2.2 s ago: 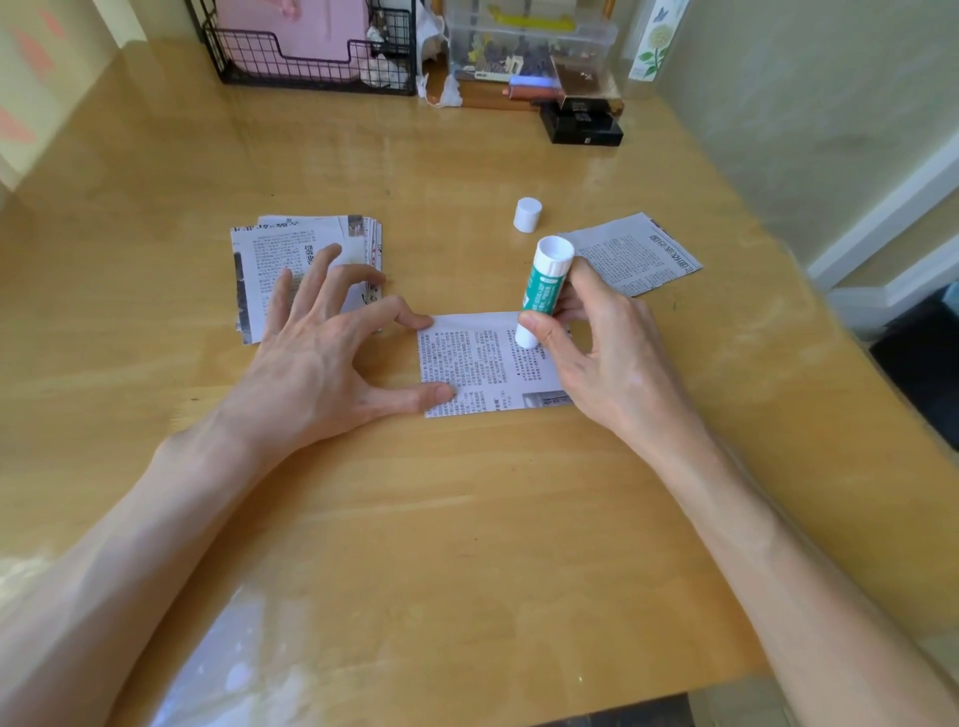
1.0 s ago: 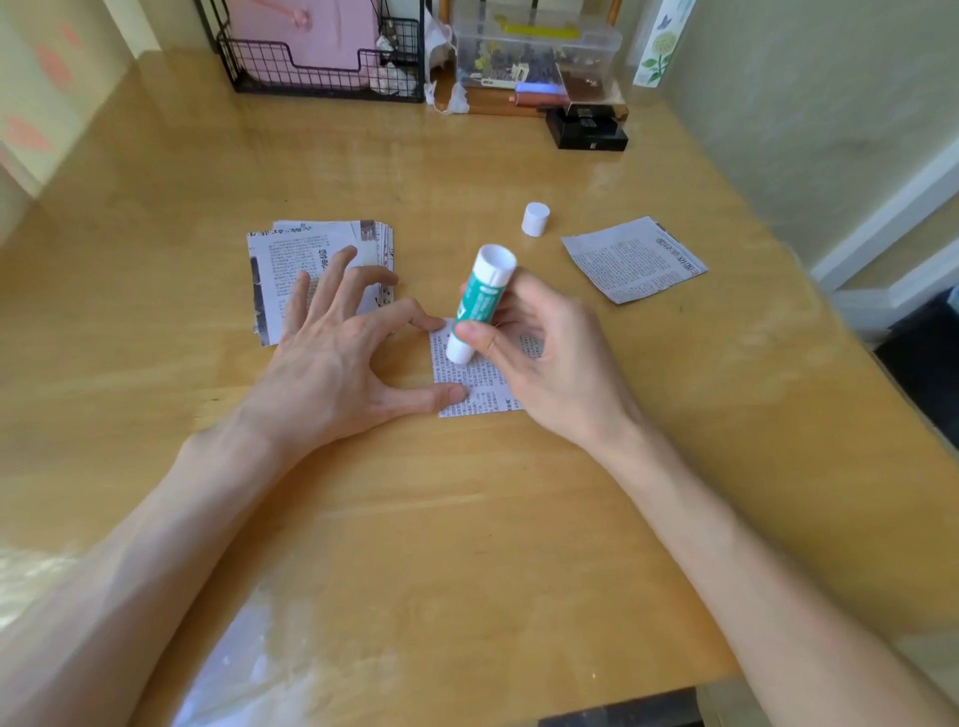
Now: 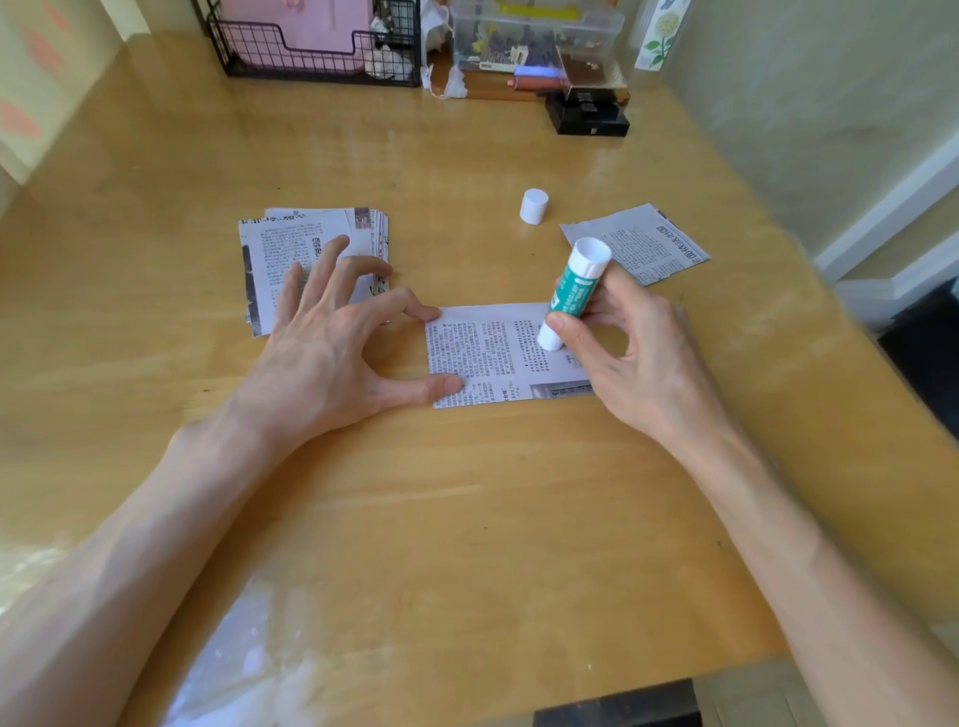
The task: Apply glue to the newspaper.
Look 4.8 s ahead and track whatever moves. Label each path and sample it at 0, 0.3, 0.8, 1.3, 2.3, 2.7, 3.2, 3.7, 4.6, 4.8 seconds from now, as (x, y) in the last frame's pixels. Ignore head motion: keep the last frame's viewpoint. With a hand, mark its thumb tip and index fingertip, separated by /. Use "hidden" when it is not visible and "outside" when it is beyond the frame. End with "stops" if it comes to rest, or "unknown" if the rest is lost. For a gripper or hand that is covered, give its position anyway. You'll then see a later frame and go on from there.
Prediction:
green and white glue stick: (574, 292) (602, 292) (610, 257) (465, 312) (586, 305) (611, 305) (568, 291) (454, 332) (580, 319) (600, 318)
right hand: (553, 314)/(567, 303) (581, 311)/(595, 300) (586, 272)/(595, 259) (452, 336)/(469, 324) (566, 326)/(583, 311) (590, 327)/(607, 314) (543, 315)/(552, 275) (446, 357)/(467, 340) (562, 343)/(580, 320) (581, 344)/(597, 318)

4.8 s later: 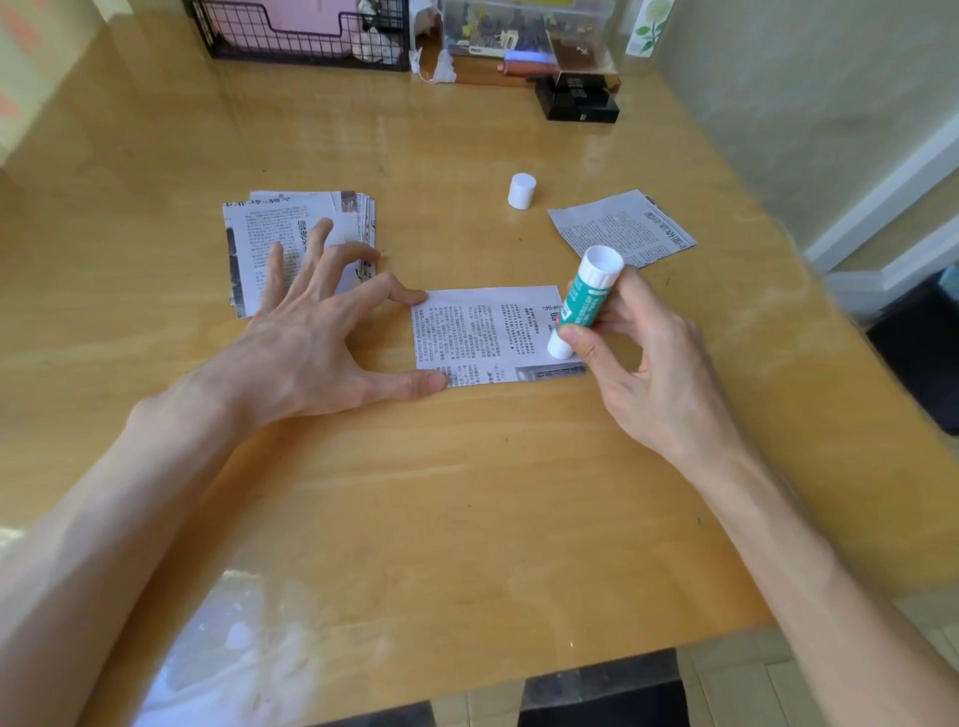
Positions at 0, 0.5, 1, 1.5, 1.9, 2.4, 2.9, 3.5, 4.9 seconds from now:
green and white glue stick: (584, 300) (654, 273) (476, 286) (431, 302) (458, 293) (472, 270) (433, 282) (440, 305) (447, 324)
left hand: (440, 380)/(422, 298) (441, 380)/(423, 297) (407, 301)/(417, 306) (421, 318)/(406, 304) (424, 315)/(414, 309) (423, 310)/(414, 308) (417, 308)/(408, 307) (416, 313)/(410, 305) (424, 362)/(418, 313)
right hand: (566, 326)/(582, 301) (628, 294)/(640, 273) (455, 296)/(456, 280) (412, 318)/(423, 300) (441, 316)/(448, 297) (453, 276)/(457, 260) (417, 294)/(422, 278) (422, 321)/(423, 305) (427, 337)/(444, 326)

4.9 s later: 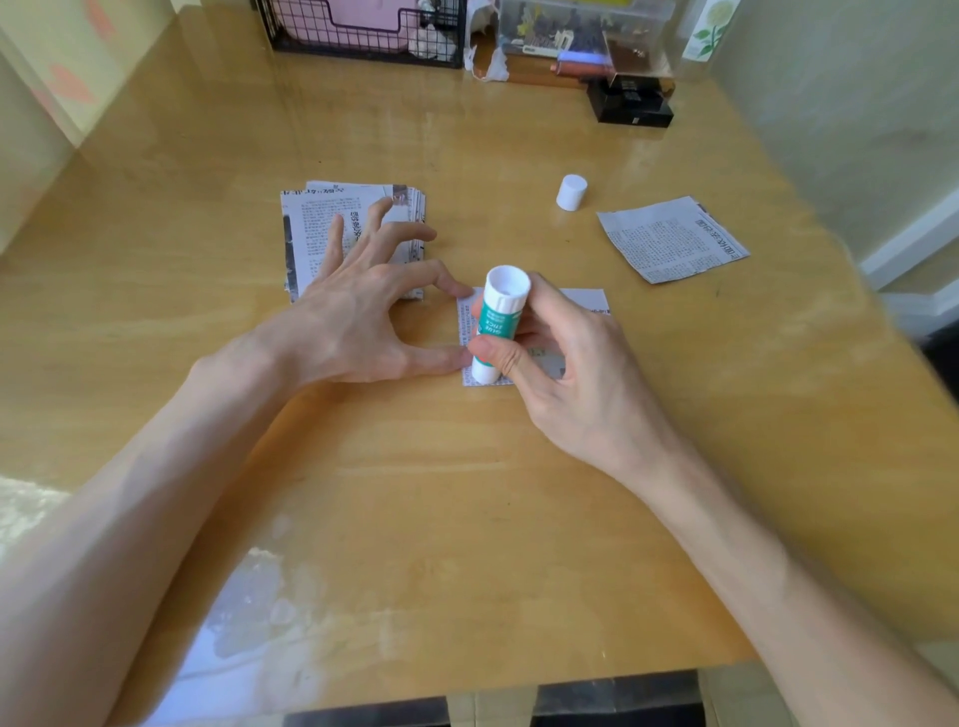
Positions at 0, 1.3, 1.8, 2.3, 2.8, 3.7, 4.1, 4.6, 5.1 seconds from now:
green and white glue stick: (498, 321) (661, 320) (610, 267) (540, 303) (620, 299) (546, 277) (536, 293) (620, 286) (707, 246)
right hand: (477, 333)/(494, 323) (630, 327)/(640, 319) (587, 271)/(592, 257) (517, 313)/(535, 304) (594, 307)/(606, 293) (539, 294)/(550, 256) (538, 311)/(536, 279) (620, 306)/(621, 277) (690, 266)/(705, 238)

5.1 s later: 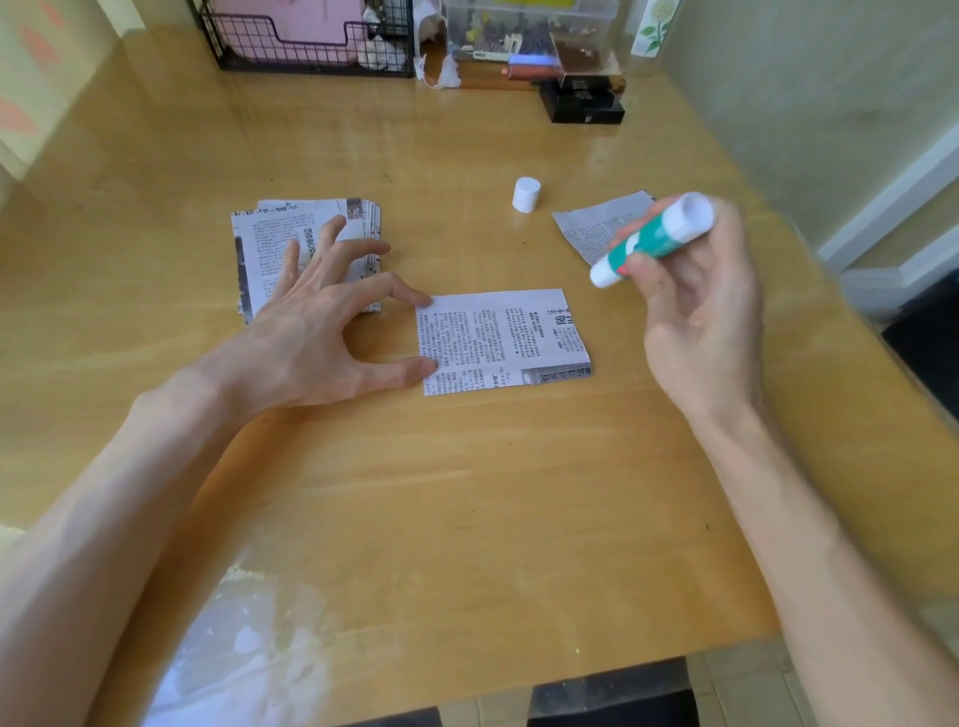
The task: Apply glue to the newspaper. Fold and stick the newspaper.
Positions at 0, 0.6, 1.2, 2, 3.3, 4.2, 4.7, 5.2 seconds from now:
green and white glue stick: (649, 241) (567, 236) (590, 219) (467, 168) (452, 167) stops
newspaper piece with dark corner picture: (502, 340) (491, 308) (460, 303) stops
newspaper piece with blank margin: (292, 244) (292, 244) (292, 244) (292, 244) (291, 254) (293, 213) (480, 229) (482, 286)
left hand: (427, 367)/(429, 305) (421, 336)/(415, 276) (400, 314)/(400, 323) (373, 261)/(370, 257) (242, 190)/(259, 182) (212, 154)/(239, 142) (357, 236)/(343, 161) (362, 256)/(379, 206)
right hand: (637, 261)/(649, 233) (576, 257)/(592, 248) (584, 230)/(571, 228) (449, 199)/(469, 178) (310, 329)/(320, 291) (384, 239)/(372, 232) (555, 237)/(554, 232) (552, 280)/(550, 294)

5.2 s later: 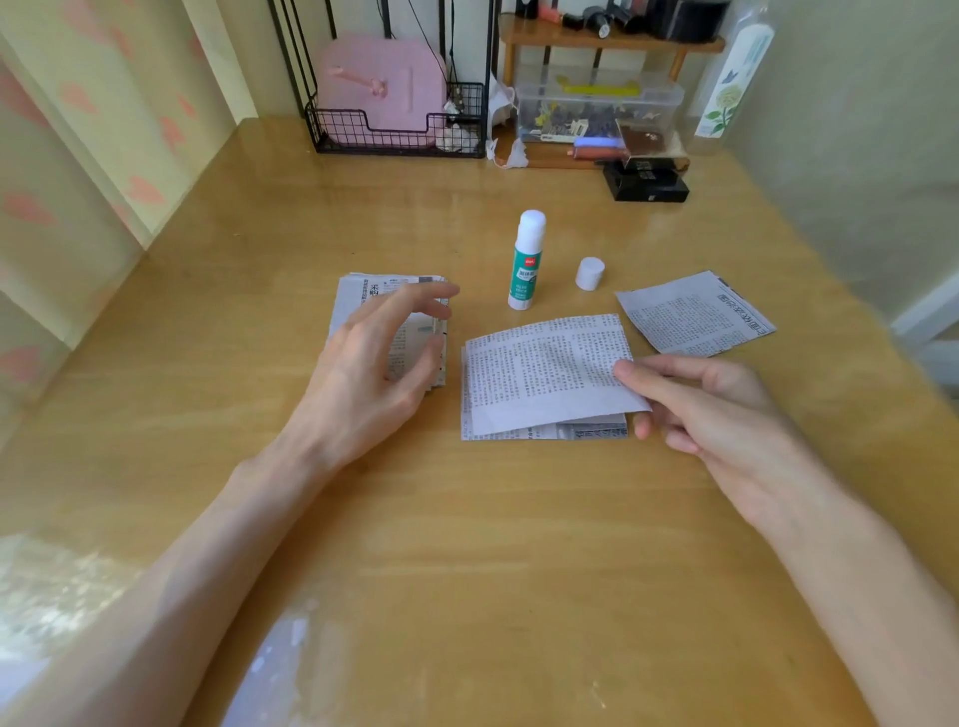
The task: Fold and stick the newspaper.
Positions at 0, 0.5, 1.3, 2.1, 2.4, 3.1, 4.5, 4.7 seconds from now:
left hand: (433, 336)/(453, 291) (431, 342)/(456, 301) (431, 341)/(456, 303) (446, 347)/(461, 309) (438, 343)/(456, 306) (436, 343)/(456, 306) (499, 395)/(503, 381) (500, 402)/(504, 385)

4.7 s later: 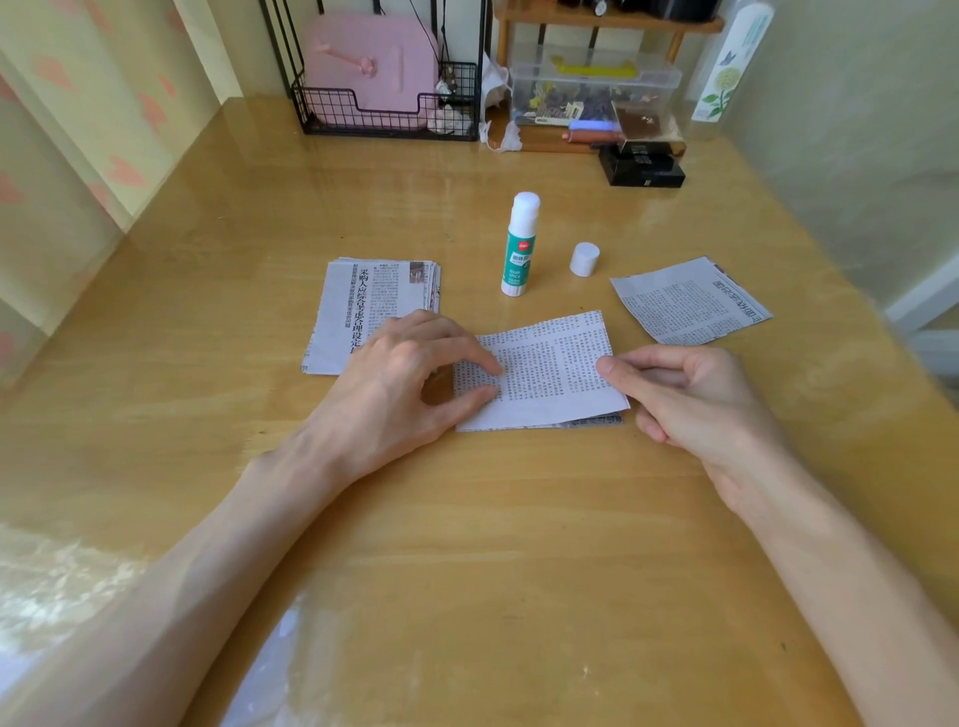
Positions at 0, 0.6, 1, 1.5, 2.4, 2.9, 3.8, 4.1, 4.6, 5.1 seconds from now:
left hand: (493, 389)/(498, 372) (493, 394)/(498, 380) (491, 394)/(507, 390) (493, 391)/(524, 391) (503, 405)/(475, 347) (496, 407)/(472, 343) (497, 407)/(470, 339) (499, 406)/(471, 340) (496, 409)/(466, 341) (495, 410)/(461, 336)
right hand: (602, 356)/(607, 367) (592, 365)/(609, 372) (587, 371)/(612, 374) (585, 375)/(612, 362) (512, 389)/(492, 358) (513, 378)/(512, 338) (583, 361)/(604, 343) (547, 369)/(550, 330) (546, 373)/(527, 341) (607, 345)/(590, 348)

